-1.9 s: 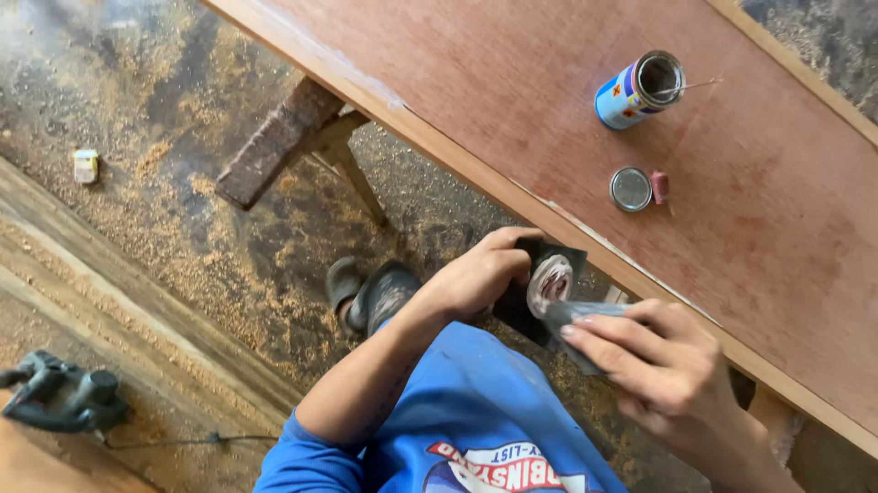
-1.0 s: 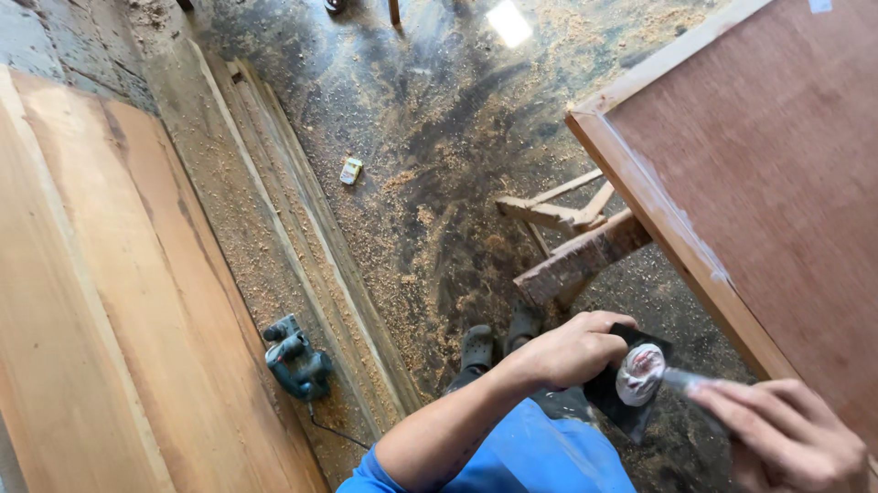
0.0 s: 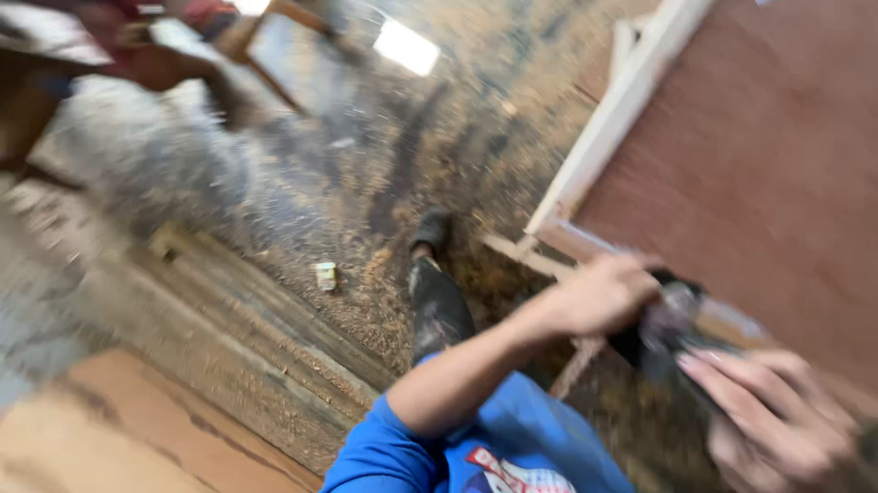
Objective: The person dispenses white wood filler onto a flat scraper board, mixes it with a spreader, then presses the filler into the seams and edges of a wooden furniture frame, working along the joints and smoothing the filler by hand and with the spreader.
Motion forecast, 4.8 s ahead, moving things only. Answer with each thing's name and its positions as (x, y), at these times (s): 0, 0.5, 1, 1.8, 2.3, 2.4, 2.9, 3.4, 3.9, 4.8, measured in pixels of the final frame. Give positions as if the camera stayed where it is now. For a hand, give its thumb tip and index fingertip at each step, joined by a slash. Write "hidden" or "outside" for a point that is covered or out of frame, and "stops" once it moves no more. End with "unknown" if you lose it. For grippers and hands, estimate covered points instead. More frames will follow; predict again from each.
dark square scraper board with pink filler: (661, 326) (571, 303) (553, 334) (562, 332) (565, 320) (564, 320) (565, 323) (560, 324) (546, 324) (531, 321)
thin dark metal spreader: (711, 367) (658, 342) (637, 359) (644, 399) (598, 399) (648, 385) (657, 373) (588, 383) (616, 373) (587, 376)
left hand: (650, 283)/(663, 279) (561, 271)/(586, 276) (546, 300)/(572, 306) (550, 299)/(576, 302) (549, 290)/(583, 281) (550, 286)/(581, 280) (555, 289)/(593, 281) (537, 293)/(565, 289) (534, 284)/(574, 270) (522, 286)/(558, 278)
right hand: (735, 400)/(702, 360) (691, 387)/(667, 344) (649, 401)/(623, 378) (639, 421)/(613, 397) (619, 417)/(587, 398) (646, 409)/(625, 383) (668, 401)/(667, 367) (597, 407)/(577, 383) (629, 411)/(600, 378) (593, 393)/(567, 378)

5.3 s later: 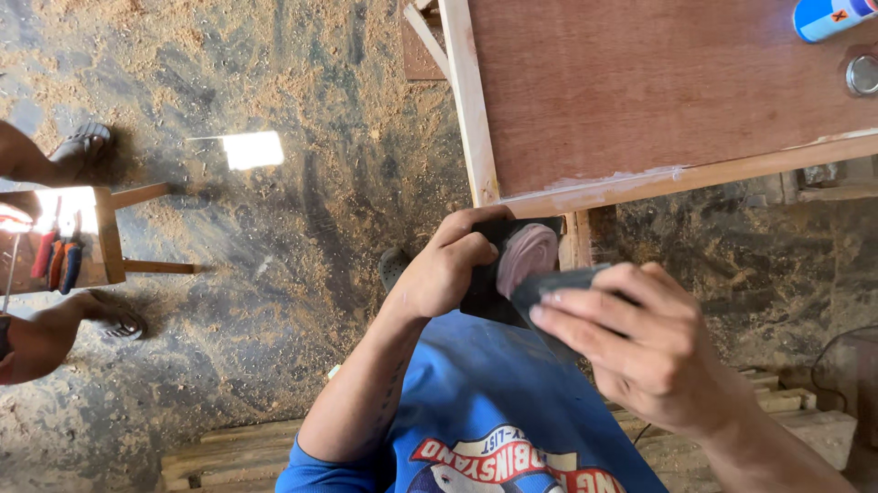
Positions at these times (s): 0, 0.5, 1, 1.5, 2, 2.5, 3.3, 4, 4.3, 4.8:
dark square scraper board with pink filler: (512, 267) (500, 265) (482, 254) (469, 249) (413, 237) (379, 179) outside outside outside outside
thin dark metal spreader: (554, 301) (559, 253) (549, 257) (519, 225) (434, 240) (394, 181) outside outside outside outside
left hand: (485, 250)/(504, 220) (469, 247)/(489, 222) (452, 238)/(471, 208) (443, 245)/(448, 237) (376, 216)/(399, 187) (339, 164)/(363, 133) outside outside outside outside
right hand: (586, 312)/(554, 303) (576, 274)/(552, 279) (580, 263)/(544, 269) (552, 237)/(513, 236) (463, 240)/(424, 246) (436, 205)/(384, 183) outside outside outside outside

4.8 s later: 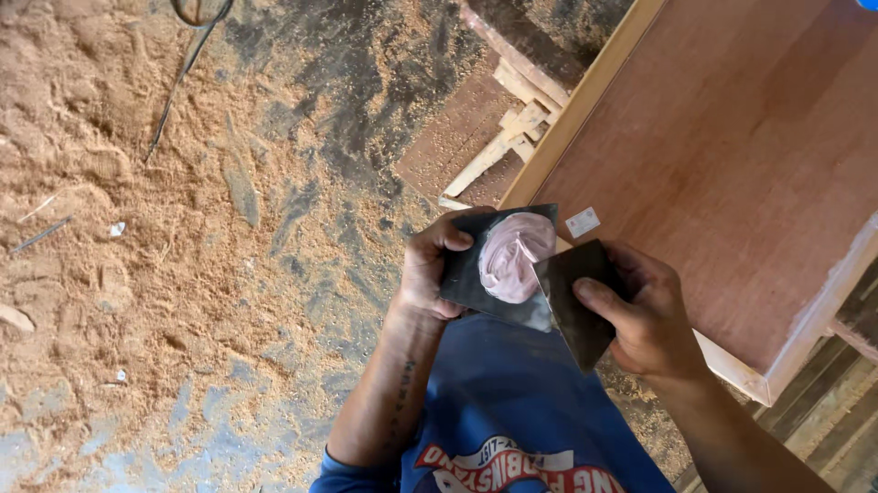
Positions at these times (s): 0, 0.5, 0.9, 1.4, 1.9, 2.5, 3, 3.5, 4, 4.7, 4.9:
dark square scraper board with pink filler: (502, 264) (514, 209) (499, 157) (459, 139) (498, 146) (500, 180) (531, 159) (575, 136) (534, 123) (540, 109) (549, 75)
thin dark metal spreader: (583, 299) (628, 216) (528, 232) (563, 192) (566, 199) (536, 211) (509, 229) (579, 200) (549, 193) (503, 210) (544, 241)
left hand: (461, 237)/(501, 212) (477, 198)/(501, 173) (471, 126)/(491, 113) (454, 97)/(485, 123) (501, 114)/(518, 133) (554, 139)/(542, 171) (558, 124)/(554, 156) (579, 74)/(618, 110) (539, 68)/(572, 93) (532, 65)/(555, 62) (537, 27)/(567, 36)
right hand: (579, 284)/(572, 257) (640, 217)/(657, 207) (535, 234)/(555, 229) (583, 188)/(611, 174) (582, 188)/(608, 176) (549, 200)/(557, 199) (530, 230)/(550, 220) (566, 211)/(593, 190) (528, 208)/(552, 174) (512, 228)/(501, 224) (560, 248)/(579, 236)

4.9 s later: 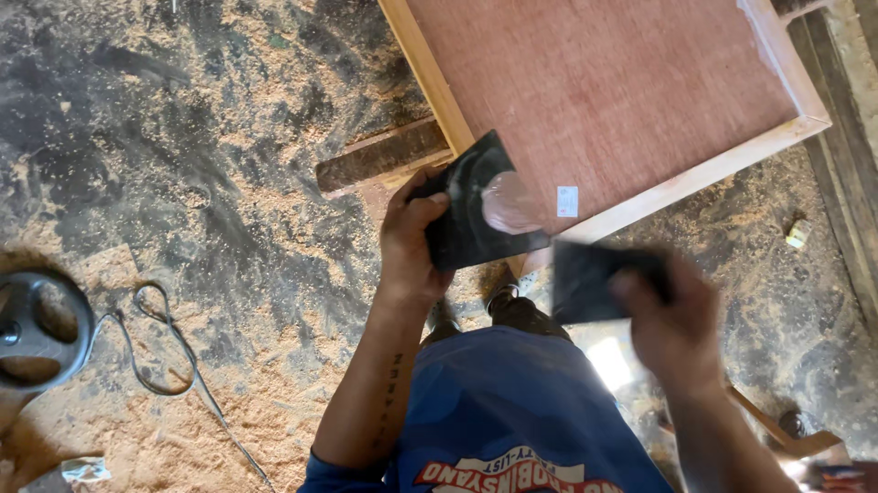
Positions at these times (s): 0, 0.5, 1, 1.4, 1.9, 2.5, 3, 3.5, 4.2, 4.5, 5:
dark square scraper board with pink filler: (480, 208) (531, 250) (514, 186) (543, 221) (543, 236) (547, 229) (549, 244) (549, 252) (536, 241) (541, 247) (546, 249)
thin dark metal spreader: (604, 281) (584, 270) (633, 253) (645, 251) (621, 252) (566, 264) (578, 262) (592, 247) (569, 276) (649, 269) (606, 278)
left hand: (442, 201)/(457, 177) (498, 225)/(516, 215) (495, 229)/(482, 174) (533, 273)/(529, 200) (539, 291)/(563, 257) (525, 280)/(551, 212) (538, 290)/(559, 222) (538, 292)/(558, 233) (533, 281)/(542, 229) (511, 269)/(532, 230) (507, 246)/(520, 231)
right hand: (618, 274)/(616, 253) (599, 245)/(566, 248) (642, 257)/(659, 251) (647, 241)/(686, 229) (614, 251)/(648, 239) (578, 265)/(559, 256) (579, 272)/(563, 253) (594, 270)/(567, 258) (587, 272)/(570, 259) (687, 280)/(680, 253) (600, 301)/(590, 298)

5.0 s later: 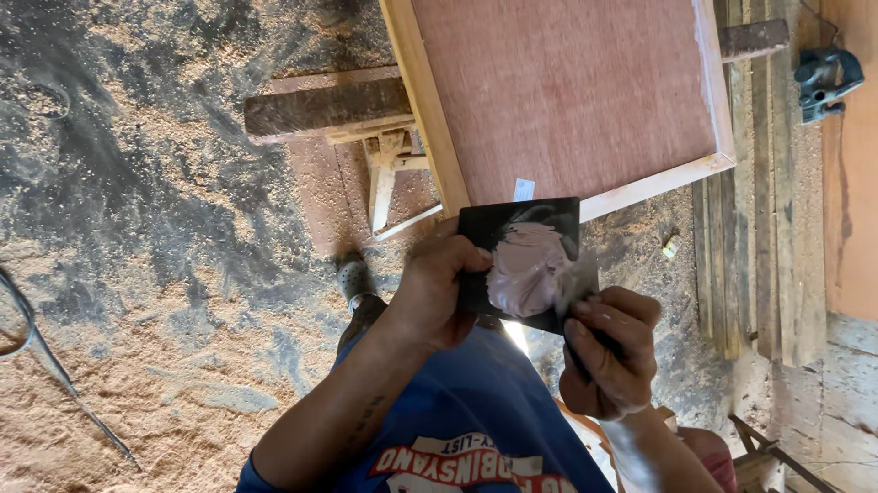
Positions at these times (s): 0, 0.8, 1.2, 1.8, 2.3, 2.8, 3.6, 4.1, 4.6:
dark square scraper board with pink filler: (520, 262) (482, 236) (492, 254) (520, 279) (526, 279) (513, 269) (522, 296) (513, 289) (507, 255)
thin dark metal spreader: (582, 304) (605, 278) (603, 281) (641, 278) (577, 308) (624, 315) (566, 291) (549, 293) (565, 331)
left hand: (480, 252)/(494, 238) (440, 239)/(465, 208) (454, 239)/(461, 214) (486, 246)/(517, 236) (497, 244)/(523, 237) (482, 232)/(502, 218) (520, 261)/(524, 258) (522, 218)/(526, 229) (507, 209)/(515, 232)
right hand: (568, 324)/(567, 324) (622, 308)/(631, 276) (623, 307)/(614, 271) (681, 268)/(655, 259) (596, 280)/(564, 266) (640, 290)/(637, 285) (565, 270)/(569, 253) (553, 275)/(548, 263) (576, 305)/(573, 301)

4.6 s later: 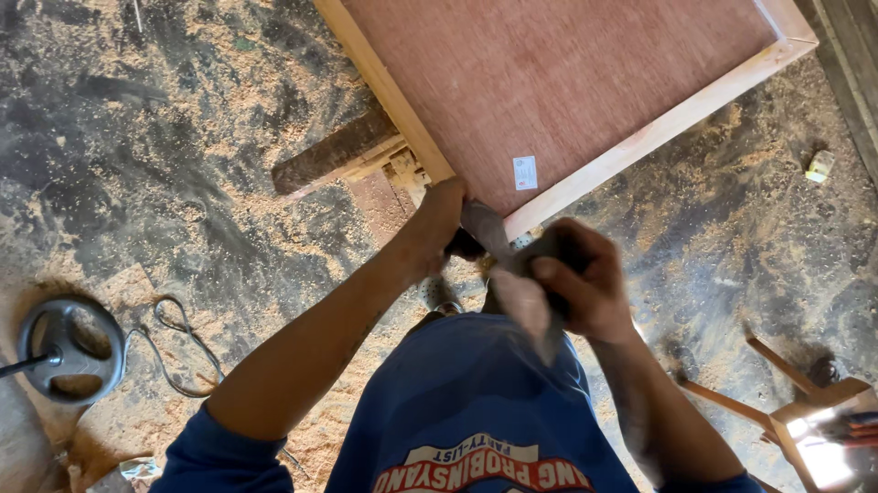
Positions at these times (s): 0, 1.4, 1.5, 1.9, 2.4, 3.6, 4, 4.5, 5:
dark square scraper board with pink filler: (484, 229) (472, 243) (456, 231) (468, 227) (484, 195) (500, 185) (483, 199) (493, 155) (485, 162)
thin dark metal spreader: (538, 290) (543, 283) (542, 281) (603, 243) (550, 304) (596, 213) (524, 208) (517, 214) (529, 210)
left hand: (469, 185)/(486, 205) (422, 239)/(445, 199) (413, 229)/(431, 193) (431, 231)/(438, 196) (443, 201)/(448, 164) (469, 182)/(498, 163) (464, 197)/(483, 183) (476, 161)/(479, 146) (463, 176)/(471, 151)
right hand: (541, 261)/(542, 258) (545, 297)/(544, 289) (542, 295)/(541, 285) (637, 258)/(619, 255) (585, 300)/(571, 275) (605, 224)/(600, 215) (515, 234)/(516, 221) (512, 232)/(506, 217) (518, 237)/(513, 225)

